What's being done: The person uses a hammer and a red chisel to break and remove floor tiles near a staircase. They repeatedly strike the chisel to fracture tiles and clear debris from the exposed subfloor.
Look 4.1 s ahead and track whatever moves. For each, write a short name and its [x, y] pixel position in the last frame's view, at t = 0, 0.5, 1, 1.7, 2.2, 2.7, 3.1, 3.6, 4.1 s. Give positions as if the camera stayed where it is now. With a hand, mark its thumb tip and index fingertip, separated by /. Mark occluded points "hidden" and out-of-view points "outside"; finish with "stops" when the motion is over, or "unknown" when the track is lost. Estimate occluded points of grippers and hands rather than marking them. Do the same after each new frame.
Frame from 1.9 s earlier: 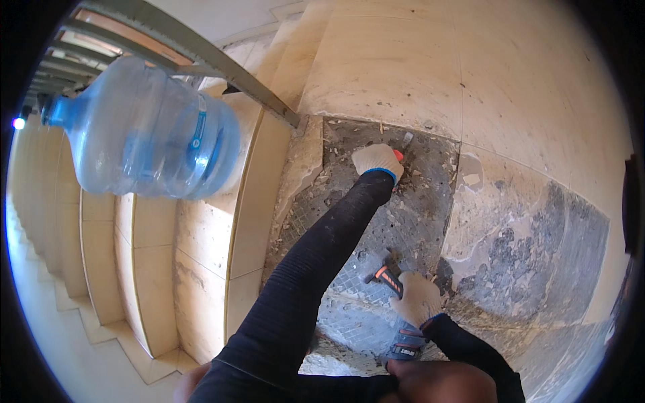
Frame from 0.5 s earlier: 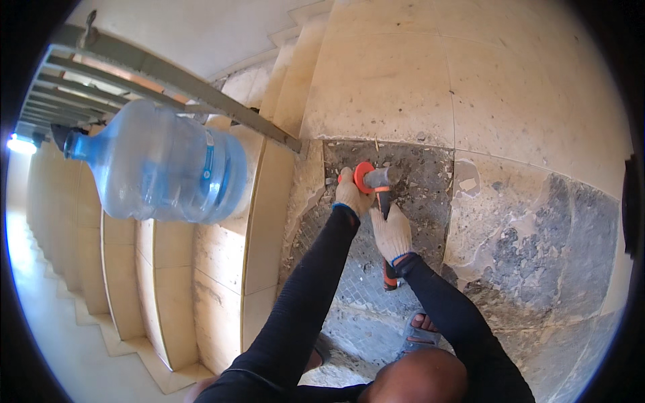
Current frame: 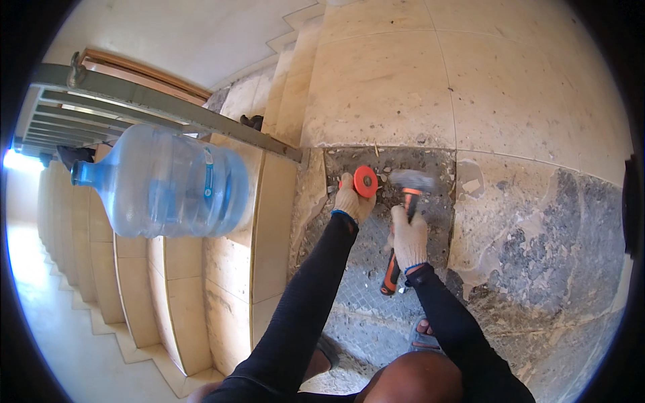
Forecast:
orange and black hammer: [405, 222] [401, 224] [397, 219] [388, 229] [390, 254] [362, 284] stops
large beige tile shard: [313, 184] [313, 184] [313, 184] [313, 184] [313, 184] [313, 184] [325, 183] [327, 194] [427, 188]
left hand: [345, 172]/[356, 171] [331, 189]/[342, 194] [246, 257]/[233, 251] [248, 260]/[236, 252] [257, 259]/[239, 250] stops
right hand: [390, 208]/[390, 219] [386, 208]/[390, 219] [371, 214]/[378, 223] [367, 216]/[371, 225] [381, 249]/[393, 252] [323, 223]/[333, 228] [317, 200]/[323, 204] [331, 206]/[336, 211] [449, 212]/[449, 219]

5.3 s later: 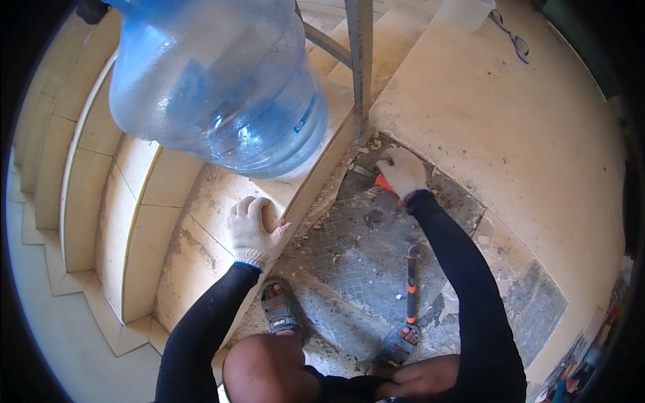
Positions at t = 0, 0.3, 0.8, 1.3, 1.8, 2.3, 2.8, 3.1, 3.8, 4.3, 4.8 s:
orange and black hammer: [411, 282] [411, 282] [411, 282] [411, 282] [432, 293] [419, 281] [415, 282] [445, 274] [469, 266] [473, 268] [480, 271]
red chisel with hand guard: [382, 181] [382, 181] [382, 181] [382, 181] [391, 182] [378, 244] [380, 216] [375, 193] [369, 194] stops
left hand: [283, 223]/[264, 202] [284, 225]/[265, 204] [283, 223]/[264, 202] [274, 221]/[260, 199] [384, 200]/[393, 178] [378, 250]/[388, 242] [381, 224]/[385, 213] [388, 206]/[388, 195] [379, 210]/[382, 196] stops
right hand: [383, 165]/[388, 159] [361, 155]/[370, 150] [383, 167]/[391, 166] [437, 391]/[440, 391] [410, 300]/[425, 289] [404, 283]/[411, 283] [408, 281]/[410, 285] [431, 265]/[429, 270] [440, 246]/[432, 257] [443, 249]/[433, 258] [449, 255]/[440, 265]

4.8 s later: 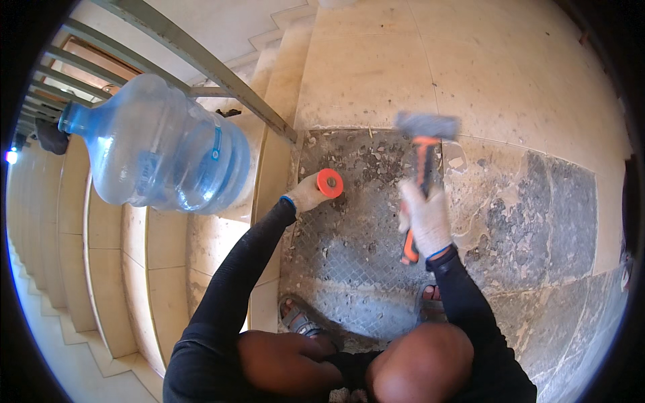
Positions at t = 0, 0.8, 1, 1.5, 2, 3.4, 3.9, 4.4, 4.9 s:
orange and black hammer: [422, 176] [374, 204] [379, 221] [419, 204] [400, 228] [393, 234] [395, 233] [398, 232] [400, 230]
red chisel with hand guard: [324, 185] [323, 186] [324, 186] [363, 250] [359, 251] [359, 251] [364, 255] [368, 258] [372, 261]
small beige tile shard: [295, 206] [295, 206] [295, 206] [295, 206] [317, 221] hidden hidden hidden hidden
left hand: [337, 194]/[335, 182] [336, 194]/[335, 182] [336, 194]/[336, 183] [364, 257]/[375, 245] [318, 207]/[310, 219] [401, 282]/[397, 274] [412, 282]/[413, 272] [393, 268]/[391, 259] [372, 263]/[374, 258]
right hand: [401, 187]/[403, 203] [370, 201]/[374, 219] [367, 228]/[375, 240] [409, 211]/[418, 223] [397, 241]/[410, 228] [462, 265]/[466, 263] [468, 242]/[477, 236] [442, 245]/[452, 232] [412, 247]/[424, 235]

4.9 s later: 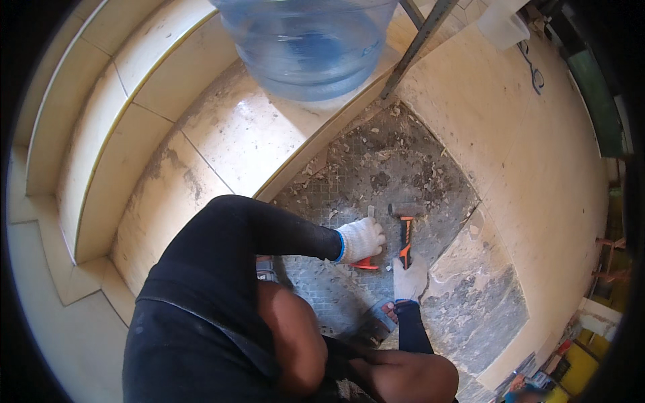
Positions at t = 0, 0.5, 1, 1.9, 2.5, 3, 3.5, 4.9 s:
orange and black hammer: [406, 245] [400, 247] [437, 230] [480, 225] [442, 219] [453, 221] [487, 226] [435, 215]
red chisel with hand guard: [366, 252] [367, 208] [367, 154] [355, 160] stops
left hand: [362, 251]/[366, 249] [367, 216]/[373, 207] [376, 157]/[373, 149] [365, 167]/[366, 155] stops
right hand: [397, 261]/[412, 259] [388, 253]/[391, 255] [422, 239]/[425, 242] [436, 214]/[428, 221] [422, 214]/[417, 224] [424, 215]/[416, 225] [443, 211]/[430, 221] [412, 222]/[410, 235]

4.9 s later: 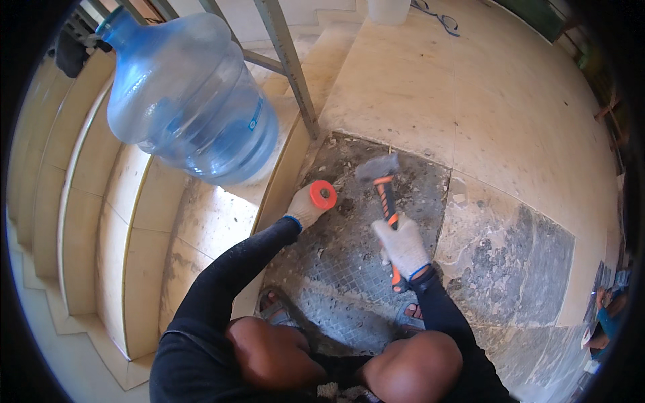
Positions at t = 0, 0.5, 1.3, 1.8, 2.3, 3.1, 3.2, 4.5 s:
orange and black hammer: [388, 210] [386, 209] [408, 190] [440, 170] [403, 210] [393, 213] [403, 187] [433, 175]
red chisel with hand guard: [319, 196] [319, 196] [317, 195] [316, 195] [327, 195] [305, 200] stops
left hand: [330, 200]/[326, 192] [331, 201]/[327, 192] [330, 208]/[326, 199] [326, 204]/[327, 196] [339, 201]/[336, 193] [320, 210]/[316, 199] stops
right hand: [375, 227]/[382, 238] [375, 223]/[383, 233] [379, 202]/[387, 213] [403, 185]/[406, 195] [382, 224]/[388, 234] [389, 227]/[393, 236] [401, 204]/[402, 215] [385, 189]/[385, 206]

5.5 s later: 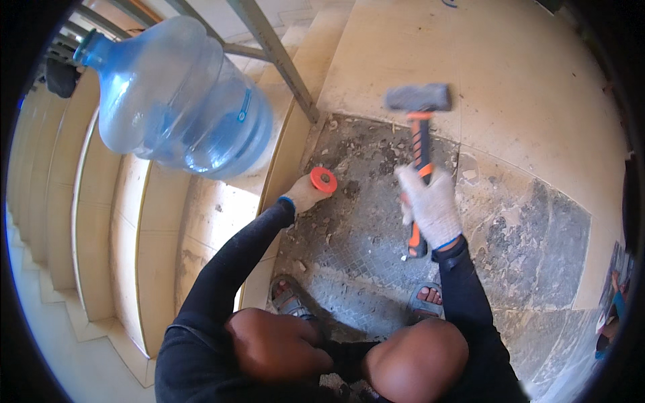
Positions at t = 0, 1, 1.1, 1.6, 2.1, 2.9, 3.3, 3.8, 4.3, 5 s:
orange and black hammer: [420, 159] [392, 190] [387, 200] [379, 235] [312, 267] stops
red chisel with hand guard: [319, 182] [298, 170] [301, 171] [358, 266] [359, 282] [388, 315] [386, 320] [364, 331] [356, 328] [358, 337]
small gray mortar chip: [221, 205] [221, 205] [221, 205] [221, 205] [221, 205] [206, 218] hidden hidden hidden hidden
left hand: [332, 193]/[328, 181] [316, 178]/[310, 171] [318, 181]/[311, 174] [359, 276]/[360, 265] [360, 297]/[367, 288] [378, 331]/[387, 324] [377, 333]/[385, 326] [359, 337]/[368, 335] [352, 337]/[358, 333] [348, 343]/[352, 339]
right hand: [394, 176]/[402, 191] [377, 199]/[385, 209] [373, 207]/[380, 216] [395, 247]/[407, 239] [363, 235]/[376, 222] [212, 221]/[210, 216] [222, 225]/[220, 219] [307, 235]/[308, 227] [327, 244]/[329, 233] [304, 269]/[306, 266]

